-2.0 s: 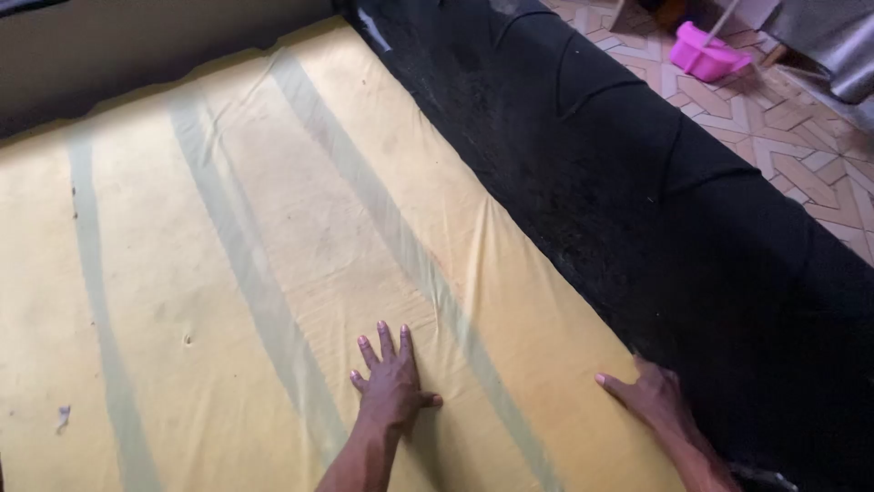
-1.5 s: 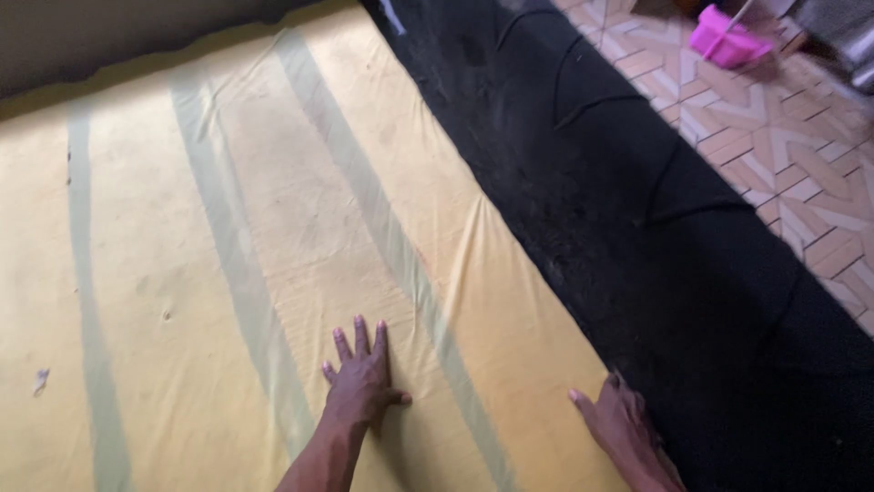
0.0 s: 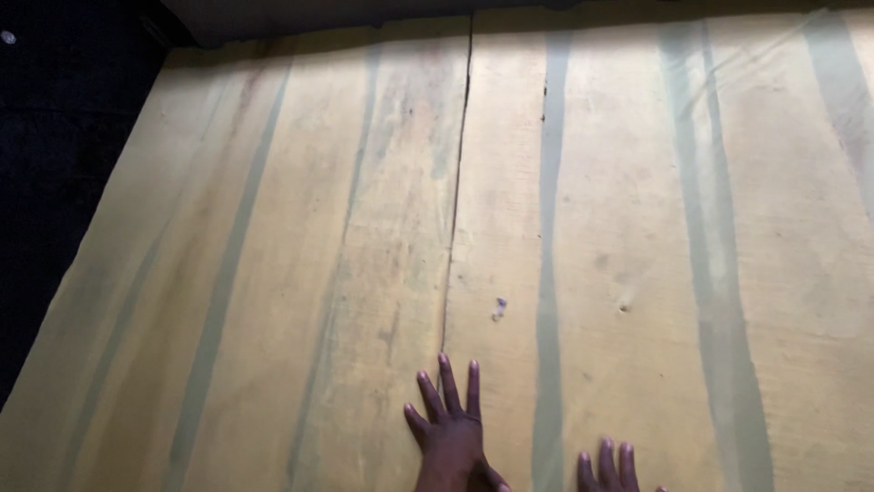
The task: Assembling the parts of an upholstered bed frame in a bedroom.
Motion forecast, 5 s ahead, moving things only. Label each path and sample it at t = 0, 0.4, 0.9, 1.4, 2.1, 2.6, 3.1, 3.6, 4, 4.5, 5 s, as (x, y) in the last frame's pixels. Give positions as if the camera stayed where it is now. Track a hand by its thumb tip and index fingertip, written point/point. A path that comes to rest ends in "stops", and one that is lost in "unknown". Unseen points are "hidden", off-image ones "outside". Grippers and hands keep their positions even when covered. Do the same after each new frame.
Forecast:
yellow fabric-covered slat panel: (266, 260) (266, 260) (266, 260) (266, 260) (266, 260) (233, 313) (227, 298) (238, 286) (241, 284) (246, 292) (237, 290)
left hand: (501, 490)/(464, 361) (464, 439)/(453, 378) outside/(446, 368) outside/(426, 412) outside outside outside outside outside outside outside
right hand: (565, 481)/(588, 454) (465, 398)/(478, 340) (477, 403)/(482, 340) (471, 404)/(473, 363) outside outside outside outside outside outside outside

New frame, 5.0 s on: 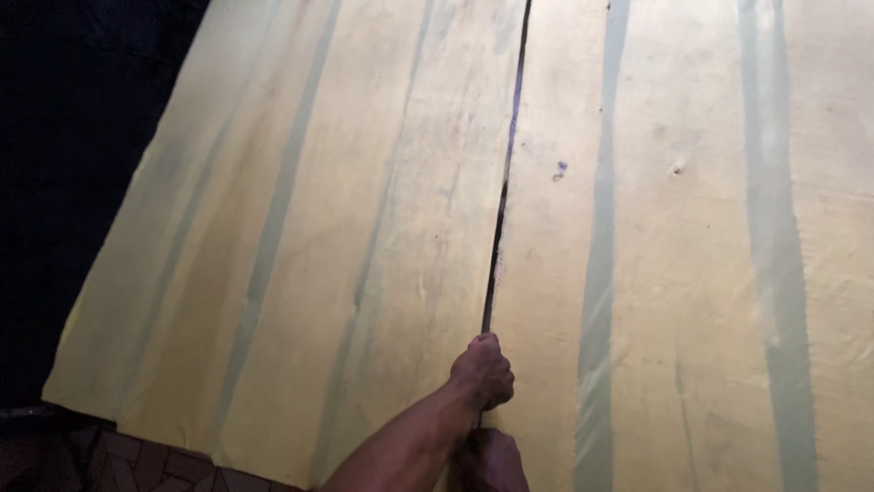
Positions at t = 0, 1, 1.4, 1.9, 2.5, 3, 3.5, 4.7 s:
yellow fabric-covered slat panel: (314, 178) (349, 163) stops
yellow fabric-covered slat panel: (737, 184) (737, 184) (670, 220) (666, 223) (668, 231) stops
left hand: (502, 396)/(491, 400) (519, 443)/(512, 422) (792, 468)/(787, 404) outside/(854, 413) (844, 467)/(844, 409) outside outside unknown
right hand: (458, 451)/(467, 448) (727, 445)/(731, 440) outside outside outside outside outside unknown

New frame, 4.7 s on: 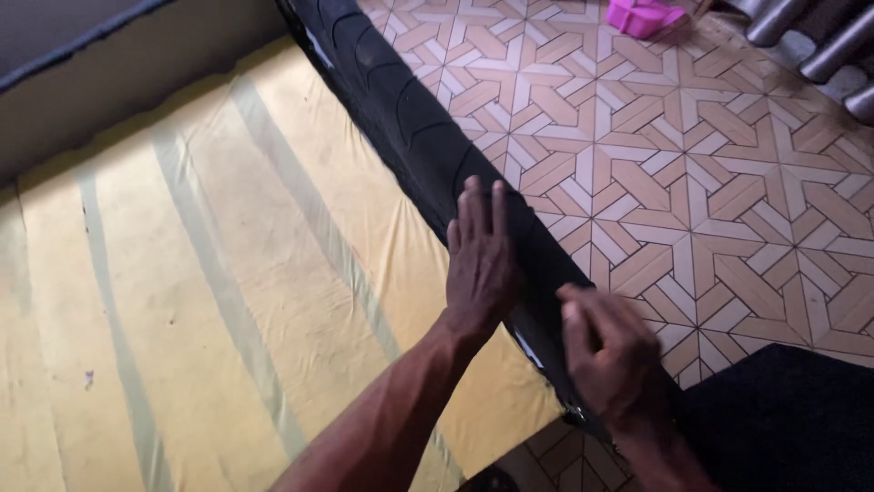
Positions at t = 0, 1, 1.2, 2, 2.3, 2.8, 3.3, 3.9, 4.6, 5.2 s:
left hand: (512, 242)/(487, 187) outside outside unknown
right hand: (569, 303)/(569, 284) (830, 297)/(796, 291) outside unknown

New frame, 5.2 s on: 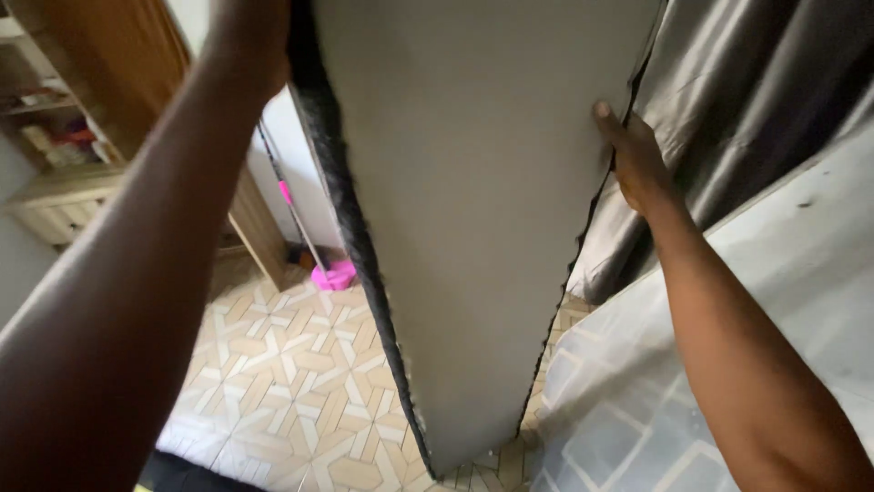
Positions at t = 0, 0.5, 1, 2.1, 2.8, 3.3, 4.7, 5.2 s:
black upholstered side rail with pale backing: (471, 123) (263, 154) (126, 216) outside outside outside outside outside
right hand: (600, 113)/(603, 108) (417, 171)/(434, 136) (173, 215)/(189, 194) (70, 414)/(41, 421) (130, 471)/(110, 469) outside/(75, 486) outside outside

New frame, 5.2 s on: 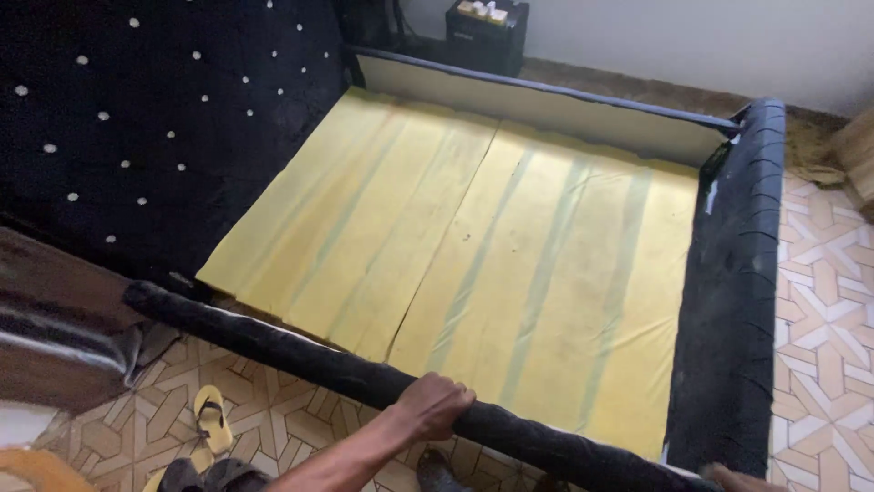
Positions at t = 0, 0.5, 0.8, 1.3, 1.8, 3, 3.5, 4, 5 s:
black upholstered side rail with pale backing: (471, 417) (483, 422) (488, 406) (413, 303) (394, 292) (419, 287) (459, 302) (455, 406) (433, 437)
left hand: (445, 412)/(450, 405) (419, 427)/(432, 387) (392, 393)/(402, 362) (320, 291)/(328, 273) (308, 291)/(316, 269) (388, 303)/(416, 268) (396, 307)/(422, 286) (364, 386)/(397, 369) (346, 422)/(381, 404)
right hand: outside/(661, 450) outside/(639, 485) (635, 485)/(623, 442) (505, 334)/(501, 319) (474, 308)/(470, 301) (442, 291)/(440, 283) (526, 319)/(526, 317) (542, 485)/(544, 456) outside/(535, 486)

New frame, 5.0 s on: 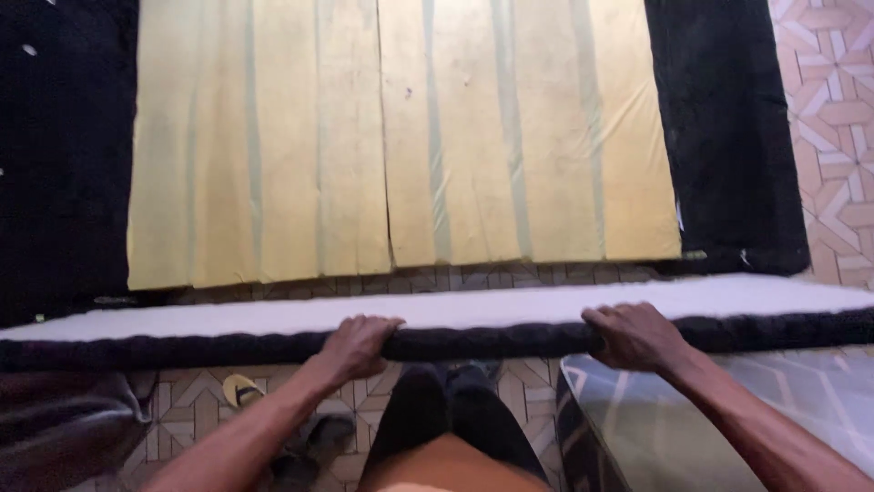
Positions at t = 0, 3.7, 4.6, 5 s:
black upholstered side rail with pale backing: (471, 325) (606, 266) (629, 252) (631, 250)
left hand: (376, 359)/(401, 322) (635, 303)/(629, 295) (679, 266)/(672, 262) (675, 268)/(668, 263)
right hand: (590, 349)/(587, 317) (760, 324)/(765, 316) (783, 205)/(808, 203) (782, 205)/(805, 203)

